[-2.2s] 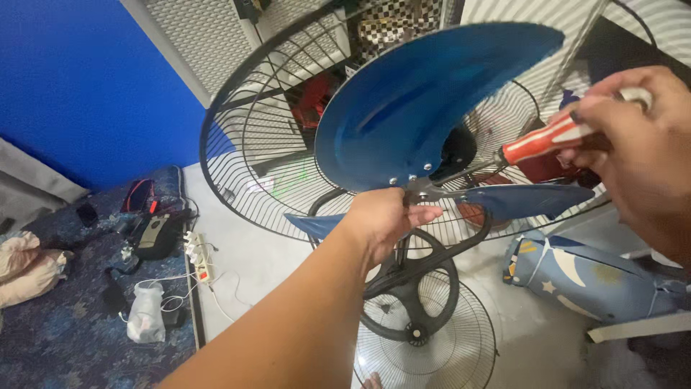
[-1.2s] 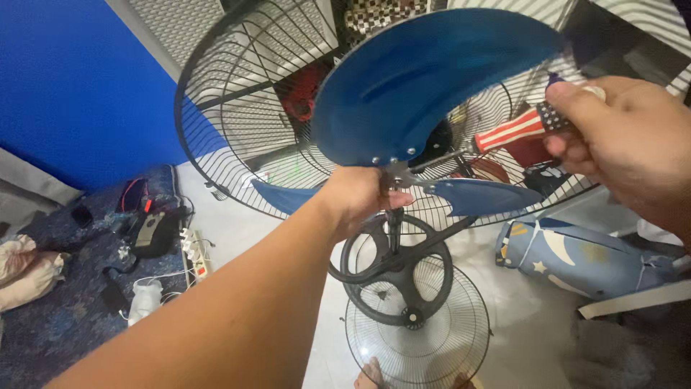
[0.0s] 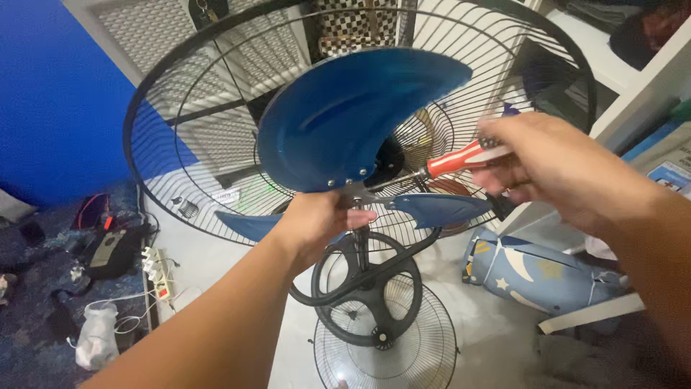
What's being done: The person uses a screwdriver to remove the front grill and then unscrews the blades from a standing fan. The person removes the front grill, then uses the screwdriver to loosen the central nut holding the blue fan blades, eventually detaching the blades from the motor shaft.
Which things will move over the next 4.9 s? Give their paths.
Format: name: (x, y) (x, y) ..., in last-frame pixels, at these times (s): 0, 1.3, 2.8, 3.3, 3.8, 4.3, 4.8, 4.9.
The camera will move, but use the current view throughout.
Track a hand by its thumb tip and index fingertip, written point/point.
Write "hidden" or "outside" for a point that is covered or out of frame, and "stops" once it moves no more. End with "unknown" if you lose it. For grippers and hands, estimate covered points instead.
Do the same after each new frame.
blue three-blade fan propeller: (354, 190) (338, 198) (292, 279) (299, 304) (304, 341) (320, 346) (349, 355) (354, 358)
stars-and-stripes screwdriver: (451, 161) (462, 157) (490, 195) (485, 189) (373, 262) (349, 302) (368, 333) (373, 343)
left hand: (341, 181)/(357, 179) (365, 204)/(368, 182) (379, 256)/(380, 240) (373, 255)/(375, 245) (346, 286)/(341, 299) (347, 330)/(349, 335) (364, 343)/(370, 345) (364, 348)/(372, 349)
right hand: (490, 125)/(487, 162) (499, 131)/(489, 135) (519, 150)/(517, 189) (520, 154)/(516, 177) (396, 267)/(390, 274) (361, 305)/(356, 312) (372, 328)/(368, 333) (372, 332)/(369, 338)

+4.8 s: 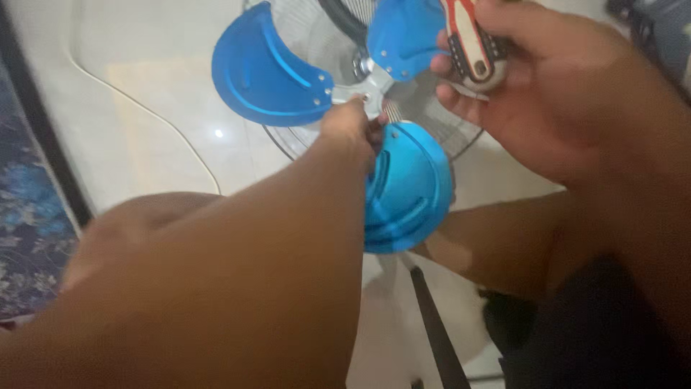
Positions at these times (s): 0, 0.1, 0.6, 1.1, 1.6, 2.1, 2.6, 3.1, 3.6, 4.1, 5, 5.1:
blue three-blade fan propeller: (363, 95) (375, 113) (388, 130) outside stops
stars-and-stripes screwdriver: (464, 24) (473, 59) (482, 87) (443, 38) hidden hidden hidden hidden hidden hidden hidden hidden
left hand: (359, 93)/(368, 99) (355, 103)/(368, 108) (370, 116)/(350, 116) (358, 92)/(369, 105) unknown
right hand: (489, 5)/(464, 25) (484, 20)/(462, 42) (514, 39)/(469, 58) (488, 33)/(449, 59) unknown

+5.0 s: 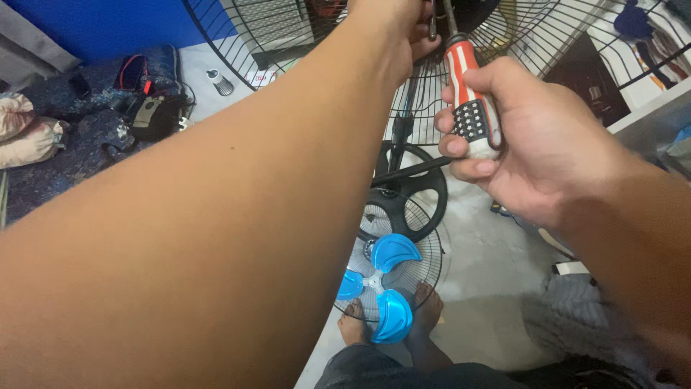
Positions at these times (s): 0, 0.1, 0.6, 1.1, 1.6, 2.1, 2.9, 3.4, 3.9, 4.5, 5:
stars-and-stripes screwdriver: (461, 67) (461, 70) (461, 119) (466, 116) (467, 121) (470, 128) (472, 133) (472, 128) (480, 119) (480, 114) (482, 65)
left hand: outside (399, 3)/(406, 15) (230, 191)/(245, 198) (246, 189)/(261, 196) (264, 190)/(280, 197) (263, 192)/(281, 199) (258, 193)/(277, 200) (261, 192)/(281, 198) (256, 188)/(278, 196) (285, 163)/(309, 174) (435, 4)/(456, 22)
right hand: (471, 74)/(451, 97) (471, 78)/(452, 100) (468, 63)/(443, 92) (466, 72)/(458, 101) (466, 103)/(448, 123) (465, 90)/(459, 115) (467, 101)/(456, 116) (464, 83)/(449, 112) (472, 66)/(449, 94) (487, 50)/(481, 76) (485, 28)/(459, 60)

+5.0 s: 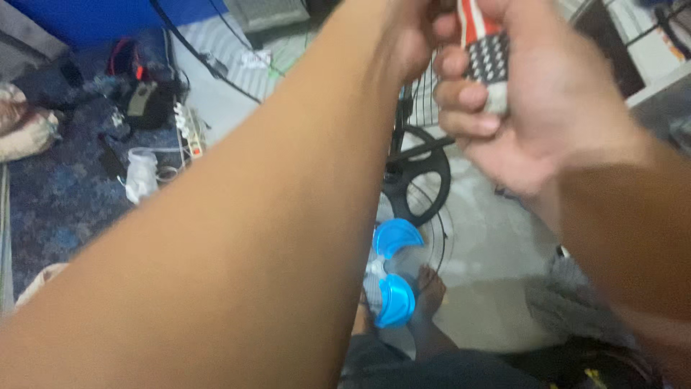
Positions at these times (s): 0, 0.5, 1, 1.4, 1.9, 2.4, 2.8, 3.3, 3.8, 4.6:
stars-and-stripes screwdriver: (480, 38) (458, 25) (461, 23) (453, 48) (447, 29) (435, 27) (447, 30) (442, 35) (445, 29) (459, 30)
left hand: outside outside/(436, 5) (428, 5)/(438, 12) (424, 9)/(436, 18) outside outside outside outside outside outside
right hand: outside/(456, 34) (470, 16)/(434, 49) (452, 29)/(460, 78) (448, 4)/(426, 57) outside/(420, 42) (447, 22)/(416, 60) (439, 21)/(419, 46) (453, 12)/(430, 61) (462, 11)/(421, 55) (455, 21)/(437, 46)

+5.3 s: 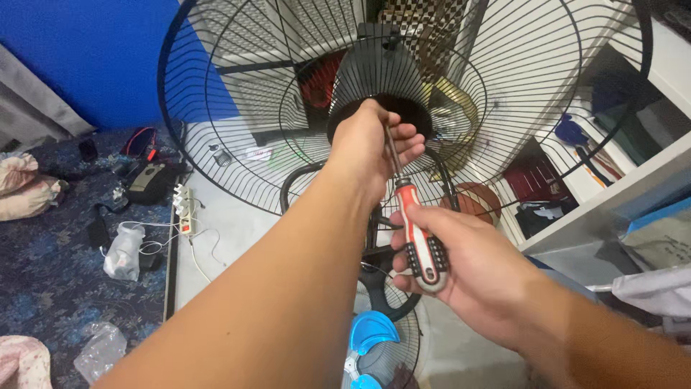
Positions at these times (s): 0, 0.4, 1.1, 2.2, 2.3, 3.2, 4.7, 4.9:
stars-and-stripes screwdriver: (410, 207) (421, 213) (433, 209) (448, 195) (446, 196) (441, 193) (452, 194) (451, 202)
left hand: (382, 112)/(393, 119) (346, 117)/(363, 123) (433, 163)/(421, 162) (395, 143)/(385, 161) (397, 154)/(393, 161) (416, 134)/(392, 137) (424, 131)/(414, 138) (428, 128)/(417, 137)
right hand: (419, 207)/(396, 228) (434, 218)/(405, 233) (438, 205)/(419, 221) (450, 181)/(439, 194) (442, 180)/(427, 195) (438, 191)/(437, 206) (448, 193)/(435, 198) (471, 198)/(451, 207)

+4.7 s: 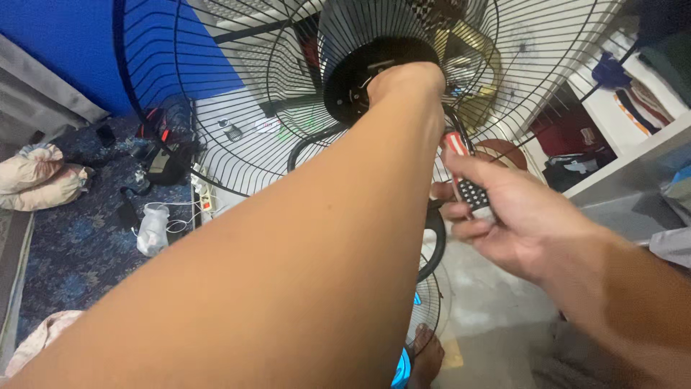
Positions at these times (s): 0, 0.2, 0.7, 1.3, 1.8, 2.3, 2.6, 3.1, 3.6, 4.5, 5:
stars-and-stripes screwdriver: (458, 156) (458, 164) (466, 164) (465, 168) (479, 212) (384, 207) (363, 185) (360, 179) (344, 175) (336, 179) (356, 182)
left hand: (427, 85)/(416, 95) (431, 81)/(420, 93) (433, 74)/(423, 91) (429, 68)/(422, 90) (434, 103)/(424, 123) (331, 130)/(343, 131) (344, 109)/(339, 123) (345, 100)/(339, 119) (339, 100)/(334, 119) (388, 119)/(384, 137) (417, 116)/(409, 134)
right hand: (452, 154)/(438, 162) (481, 159)/(458, 171) (473, 142)/(441, 156) (461, 151)/(451, 165) (475, 211)/(469, 216) (384, 190)/(379, 213) (367, 169)/(354, 188) (364, 166)/(348, 181) (346, 160)/(331, 175) (342, 165)/(326, 176) (357, 153)/(345, 169)

